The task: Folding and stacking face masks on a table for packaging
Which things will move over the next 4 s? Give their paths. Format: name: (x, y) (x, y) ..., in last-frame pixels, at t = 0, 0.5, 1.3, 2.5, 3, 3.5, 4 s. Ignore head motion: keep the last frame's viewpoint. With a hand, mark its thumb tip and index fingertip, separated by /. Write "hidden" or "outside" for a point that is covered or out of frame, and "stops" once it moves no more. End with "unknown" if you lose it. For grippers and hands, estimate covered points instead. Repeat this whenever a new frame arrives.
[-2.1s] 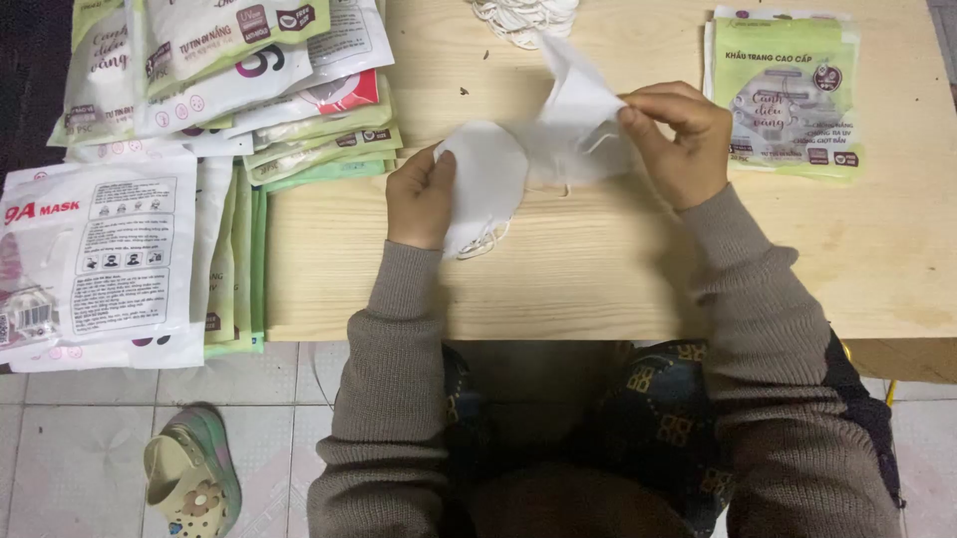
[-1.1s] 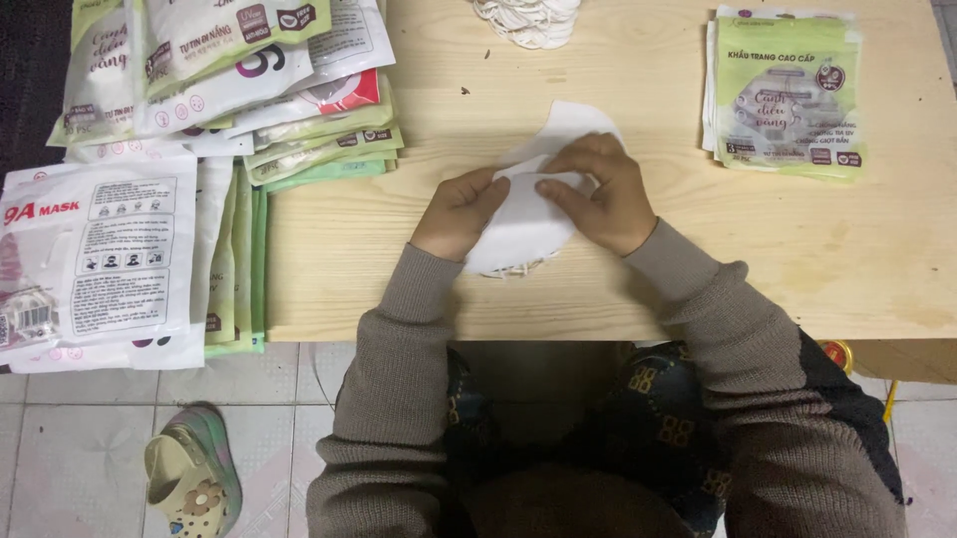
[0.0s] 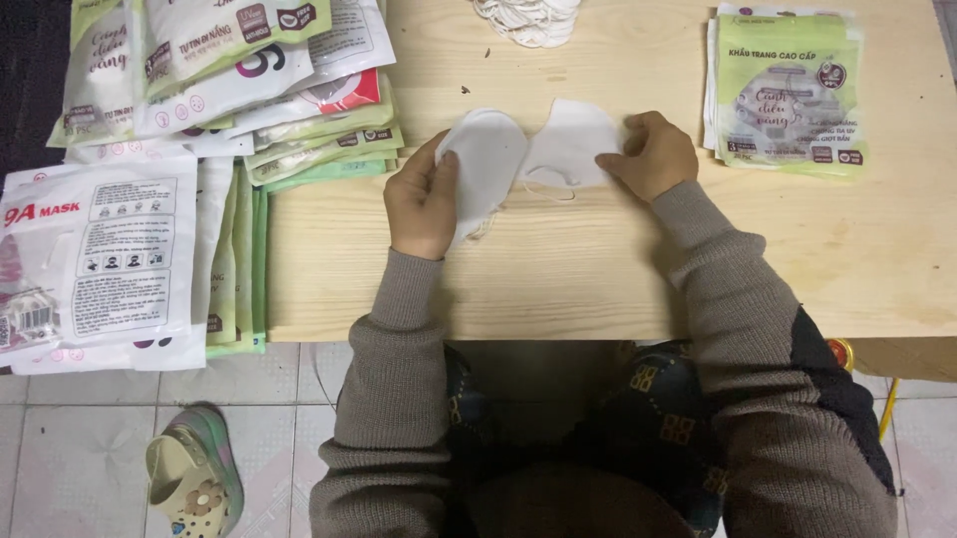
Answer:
stack of folded white masks: (481, 167) (475, 166) (508, 193) (486, 205) (481, 204) (475, 193) (469, 178)
white face mask: (574, 145) (578, 145) (490, 175) hidden hidden hidden hidden
bunch of white masks: (528, 16) (528, 16) (528, 16) outside outside outside (675, 63)
left hand: (447, 156)/(450, 132) (443, 157)/(445, 132) (482, 169)/(481, 152) (458, 188)/(421, 214) (450, 184)/(453, 202) (444, 177)/(437, 202) (439, 169)/(439, 146)
right hand: (600, 162)/(627, 129) (626, 121)/(637, 106) (560, 157)/(564, 129) (571, 21)/outside outside/(582, 24) (557, 5)/outside (688, 64)/(690, 35)

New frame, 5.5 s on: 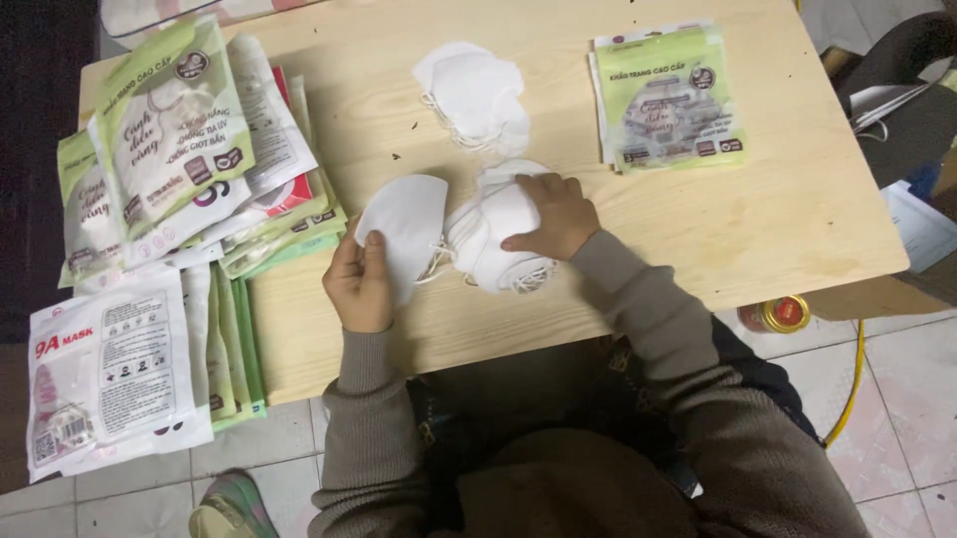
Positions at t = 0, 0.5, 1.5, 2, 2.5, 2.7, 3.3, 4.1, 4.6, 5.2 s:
stack of folded white masks: (404, 232) (415, 230) (436, 259) (440, 268) (463, 270) (463, 270) (464, 269) (459, 263) stops
bunch of white masks: (501, 227) (478, 154) (464, 159) stops
white face mask: hidden hidden (504, 166) (488, 282) (473, 271) (470, 268) (473, 273) hidden hidden hidden
left hand: (374, 233)/(362, 214) (379, 233)/(369, 213) (396, 250)/(395, 236) (416, 260)/(421, 250) (437, 254)/(444, 247) (434, 254)/(442, 249) (431, 252)/(439, 242) (431, 244)/(439, 234) (427, 243)/(431, 225) (424, 241)/(426, 222)
right hand: (504, 247)/(518, 178) (466, 165)/(508, 110) (536, 144)/(544, 130) (492, 232)/(484, 217) (479, 232)/(476, 218) (477, 229)/(477, 217) (476, 230)/(477, 220) (490, 169)/(506, 116) (496, 149)/(500, 138) (521, 127)/(525, 124)

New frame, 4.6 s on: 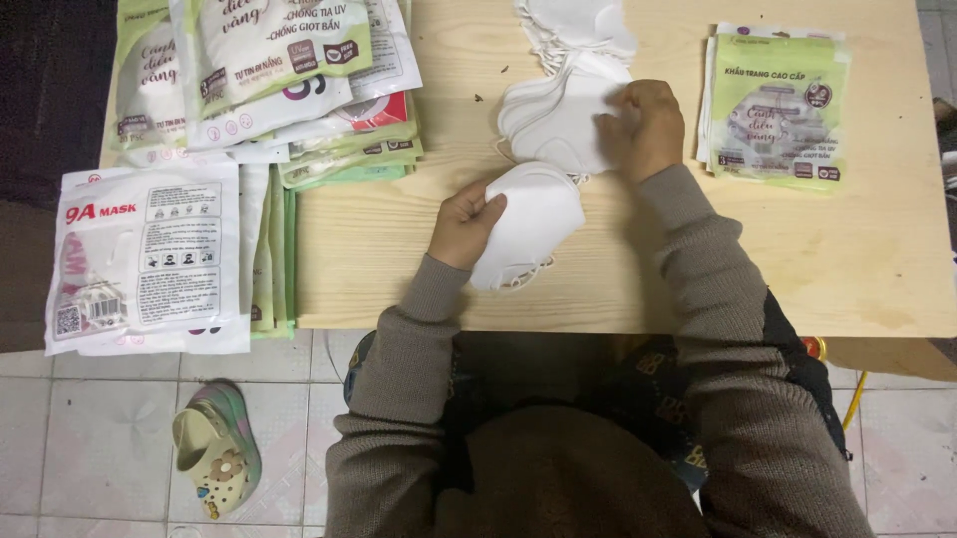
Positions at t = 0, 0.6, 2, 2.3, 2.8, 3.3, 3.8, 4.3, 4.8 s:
white face mask: (576, 117) (602, 112) (535, 226) hidden hidden hidden hidden hidden hidden
white face mask: hidden hidden (575, 120) (578, 117) (611, 119) (557, 216) (541, 227) (552, 228) (535, 230)
left hand: (504, 198)/(510, 180) (498, 196)/(504, 176) (510, 202)/(517, 189) (508, 201)/(517, 188) (506, 200)/(513, 188) (504, 194)/(509, 186) (518, 199)/(522, 197) stops
right hand: (600, 115)/(610, 103) (638, 98)/(644, 95) (592, 138)/(627, 87) (591, 134)/(629, 83) (658, 107)/(674, 98) (578, 189)/(583, 166) (562, 199)/(569, 181) (574, 187)/(579, 178) (569, 169)/(576, 168)

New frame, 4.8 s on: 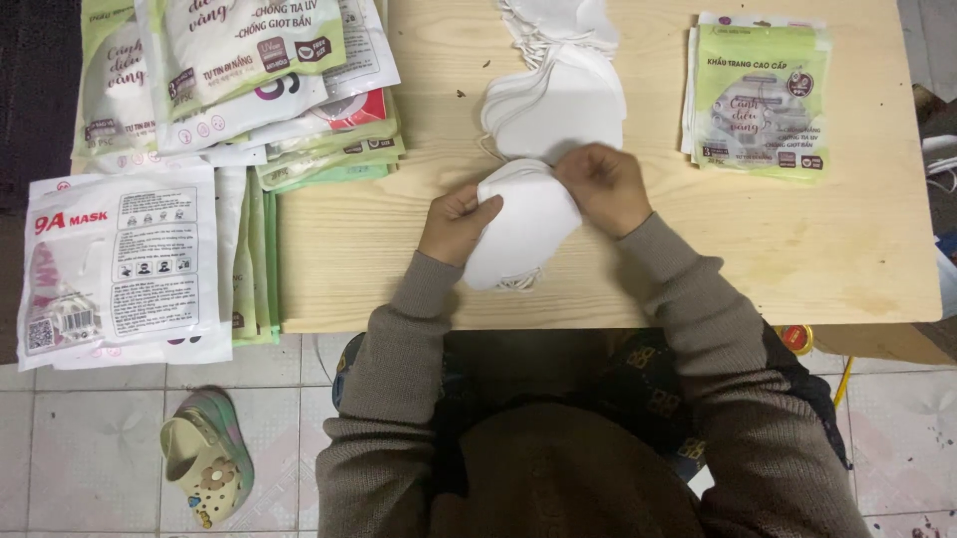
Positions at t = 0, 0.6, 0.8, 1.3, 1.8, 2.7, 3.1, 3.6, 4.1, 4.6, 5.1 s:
stack of folded white masks: (522, 224) (526, 227) (525, 228) (525, 229) (527, 229) (530, 229) (518, 219) (541, 231) (546, 220) (546, 221) (548, 207)
white face mask: hidden (558, 111) (558, 111) (565, 103) (573, 111) (534, 236) hidden hidden hidden hidden hidden
left hand: (504, 196)/(505, 191) (504, 203)/(506, 180) (503, 203)/(505, 176) (506, 197)/(506, 178) (505, 202)/(507, 174) (521, 202)/(516, 185) (487, 188)/(484, 175) (490, 178)/(517, 182) (474, 181)/(514, 189) (477, 174)/(515, 185) (489, 175)/(520, 185)
right hand: (557, 165)/(564, 164) (567, 133)/(608, 75) (564, 133)/(613, 73) (575, 113)/(591, 93) (611, 95)/(612, 68) (540, 198)/(542, 200) (563, 225)/(542, 187) (559, 230)/(563, 222) (558, 221)/(556, 209) (565, 217)/(556, 202) (576, 209)/(559, 191)

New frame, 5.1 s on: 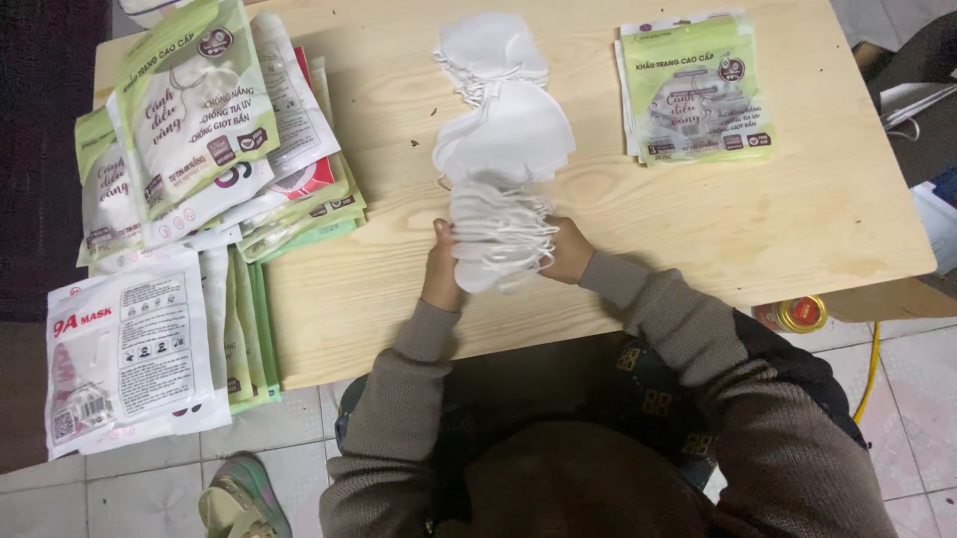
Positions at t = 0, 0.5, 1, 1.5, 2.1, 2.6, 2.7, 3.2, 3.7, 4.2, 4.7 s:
stack of folded white masks: (498, 236) (505, 255) (504, 259) (493, 219) (474, 256) (479, 269) stops
left hand: (439, 216)/(476, 219) (451, 204)/(490, 209) (491, 251)/(487, 233) (456, 226)/(419, 199) (420, 221)/(446, 195) (429, 219)/(458, 220) stops
right hand: (515, 235)/(498, 220) (527, 243)/(504, 225) (545, 205)/(539, 168) (522, 228)/(529, 188) (474, 270)/(481, 244) (505, 259)/(492, 246) (504, 257)/(492, 243) (500, 247)/(487, 214) (493, 274)/(485, 250) (499, 254)/(486, 220) (490, 276)/(484, 250)

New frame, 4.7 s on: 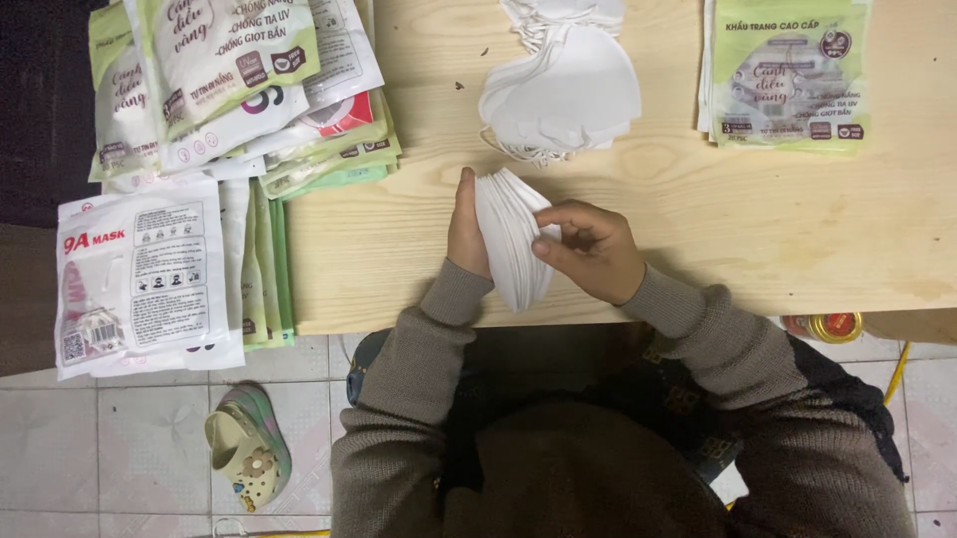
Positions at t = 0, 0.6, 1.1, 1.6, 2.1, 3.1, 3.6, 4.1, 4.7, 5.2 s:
right hand: (534, 247)/(532, 217) (538, 237)/(524, 219) (552, 235)/(541, 207) (531, 257)/(527, 224) (541, 243)/(525, 229) (538, 246)/(527, 223) (545, 239)/(524, 226) (538, 243)/(524, 221) (528, 260)/(524, 221) (533, 249)/(535, 192)

